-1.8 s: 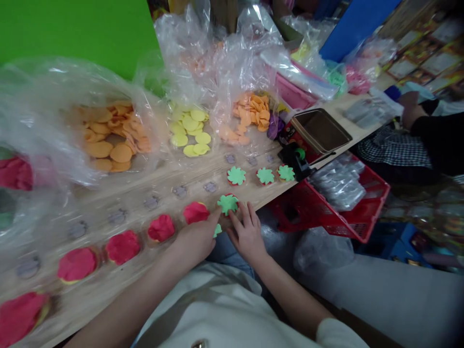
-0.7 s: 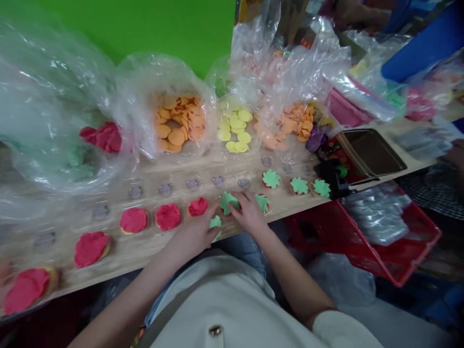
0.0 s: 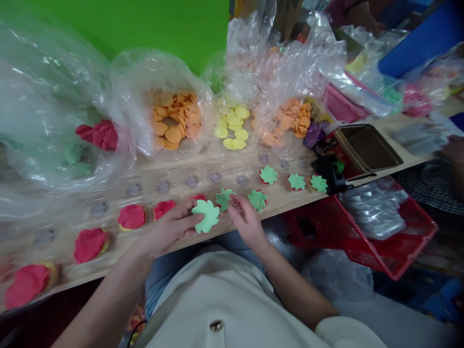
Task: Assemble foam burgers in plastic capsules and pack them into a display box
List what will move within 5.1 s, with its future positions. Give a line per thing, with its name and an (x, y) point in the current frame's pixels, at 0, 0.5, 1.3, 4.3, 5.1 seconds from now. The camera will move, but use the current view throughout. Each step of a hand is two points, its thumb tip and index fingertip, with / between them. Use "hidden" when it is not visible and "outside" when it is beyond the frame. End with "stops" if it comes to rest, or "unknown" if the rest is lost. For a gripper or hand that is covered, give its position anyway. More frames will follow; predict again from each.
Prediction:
green foam lettuce leaf: (206, 216) (190, 194) (186, 204) stops
bunch of green foam lettuce: hidden hidden hidden (24, 183) (148, 238)
left hand: (205, 216)/(209, 206) (165, 209)/(166, 202) (180, 237)/(190, 215) (17, 165)/(20, 167) (152, 211)/(161, 213)
right hand: (232, 211)/(228, 203) (199, 206)/(196, 205) (212, 220)/(204, 207) (208, 224)/(194, 224) (202, 198)/(200, 196)

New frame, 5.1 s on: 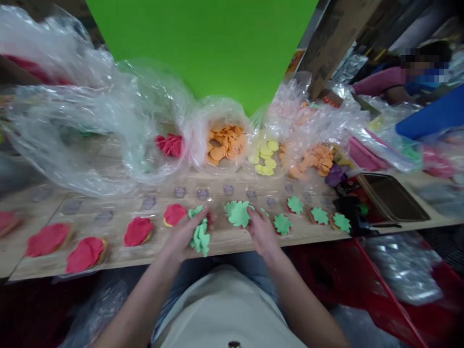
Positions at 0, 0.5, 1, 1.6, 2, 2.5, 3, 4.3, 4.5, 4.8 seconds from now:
green foam lettuce leaf: (239, 214) (202, 219) stops
green foam lettuce leaf: hidden hidden hidden hidden hidden hidden (183, 217) (171, 217) stops
green foam lettuce leaf: hidden hidden hidden hidden hidden hidden hidden (147, 234) (145, 223) (122, 238)
bunch of green foam lettuce: (199, 232) (164, 252) (193, 250) (191, 245) (189, 242) (172, 230) (165, 227) (143, 264) (120, 274) (91, 287)
left hand: (208, 210)/(209, 214) (175, 232)/(173, 225) (194, 254)/(200, 228) (190, 252)/(197, 227) (189, 247)/(195, 223) (159, 211)/(166, 207) (165, 225)/(165, 217) (149, 237)/(149, 215) (126, 244)/(133, 233) (94, 263)/(101, 250)
right hand: (246, 208)/(241, 207) (201, 216)/(200, 212) (207, 216)/(206, 211) (215, 219)/(204, 206) (213, 219)/(205, 205) (195, 229)/(194, 206) (187, 212)/(189, 213) (157, 229)/(158, 232) (152, 218)/(155, 219) (130, 229)/(131, 230)

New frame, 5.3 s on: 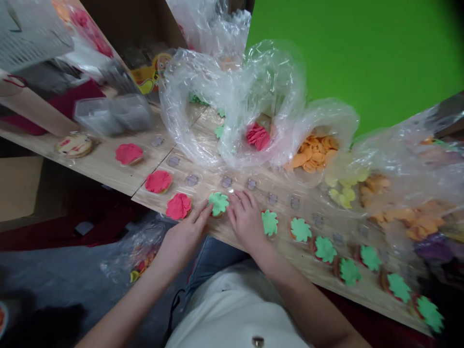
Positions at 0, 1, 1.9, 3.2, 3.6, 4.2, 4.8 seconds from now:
bunch of green foam lettuce: (188, 234) (185, 224) (175, 203) (177, 207) stops
green foam lettuce leaf: hidden hidden hidden hidden hidden (169, 174) (140, 182)
green foam lettuce leaf: hidden hidden hidden hidden (222, 123) (150, 183) (127, 223)
left hand: (200, 226)/(213, 205) (178, 216)/(178, 199) (149, 219)/(152, 211) (214, 128)/(213, 122) (230, 123)/(226, 121) (158, 176)/(160, 162) (122, 208)/(126, 188)
right hand: (225, 210)/(227, 197) (193, 216)/(193, 206) (173, 216)/(175, 217) (246, 215)/(235, 206) (254, 219)/(241, 212) (172, 161)/(176, 168) (161, 193)/(142, 182)

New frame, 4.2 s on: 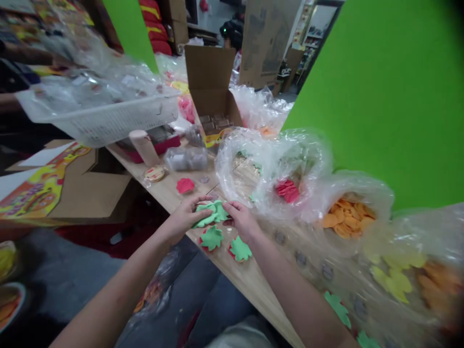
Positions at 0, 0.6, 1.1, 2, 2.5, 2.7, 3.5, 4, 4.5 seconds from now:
green foam lettuce leaf: (218, 211) (193, 211) stops
green foam lettuce leaf: (204, 215) (174, 243) (171, 233) (166, 215) (187, 180) (174, 187) (185, 183) stops
left hand: (213, 211)/(213, 200) (175, 228)/(182, 213) (180, 225)/(198, 209) (167, 207)/(171, 195) (166, 194)/(167, 191) (164, 193)/(165, 189) (180, 181)/(180, 182) (181, 174)/(183, 173) (185, 174)/(187, 174)
right hand: (223, 201)/(222, 206) (204, 223)/(194, 211) (212, 220)/(206, 210) (198, 217)/(196, 211) (189, 181)/(189, 180) (181, 187)/(178, 188) (200, 186)/(197, 184) (202, 185)/(199, 184) (198, 187)/(196, 186)

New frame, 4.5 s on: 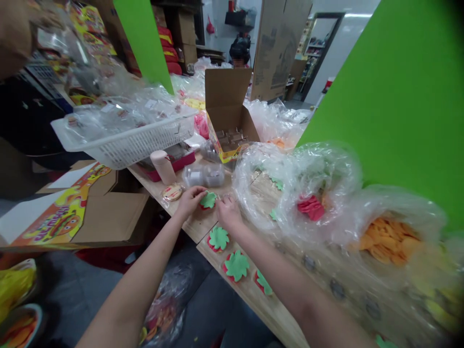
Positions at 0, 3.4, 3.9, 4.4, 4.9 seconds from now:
right hand: (219, 206)/(216, 204) outside outside outside outside

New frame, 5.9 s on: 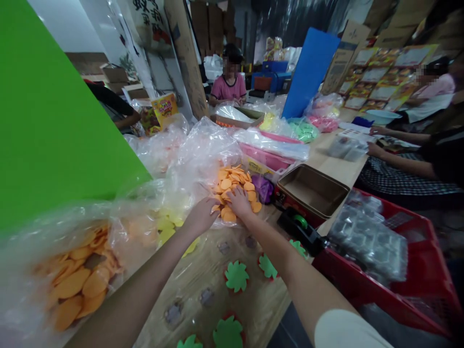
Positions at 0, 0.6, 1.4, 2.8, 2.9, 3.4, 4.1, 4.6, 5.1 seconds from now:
handful of orange foam discs: hidden (220, 195) (230, 228) (278, 344) (282, 335) (256, 347) (271, 323) (223, 344) outside
orange foam disc: hidden hidden (276, 211) (297, 249) stops
orange foam disc: hidden hidden hidden (279, 303) (281, 294) (278, 257) (273, 266) stops
orange foam disc: hidden hidden hidden hidden hidden hidden (284, 306) (264, 275) (236, 275)
left hand: (219, 211)/(222, 206) (206, 185)/(222, 188) (227, 222)/(231, 219) (296, 334)/(276, 300) (300, 335)/(279, 297) (264, 327)/(258, 308) (278, 303)/(276, 292) (226, 318)/(230, 314) (216, 316)/(221, 315)
right hand: (227, 201)/(227, 194) (227, 185)/(222, 182) (281, 219)/(274, 213) (299, 291)/(290, 288) (294, 291)/(286, 292) (283, 264)/(279, 260) (285, 272)/(278, 264) (267, 269)/(266, 264) (239, 300)/(229, 291)

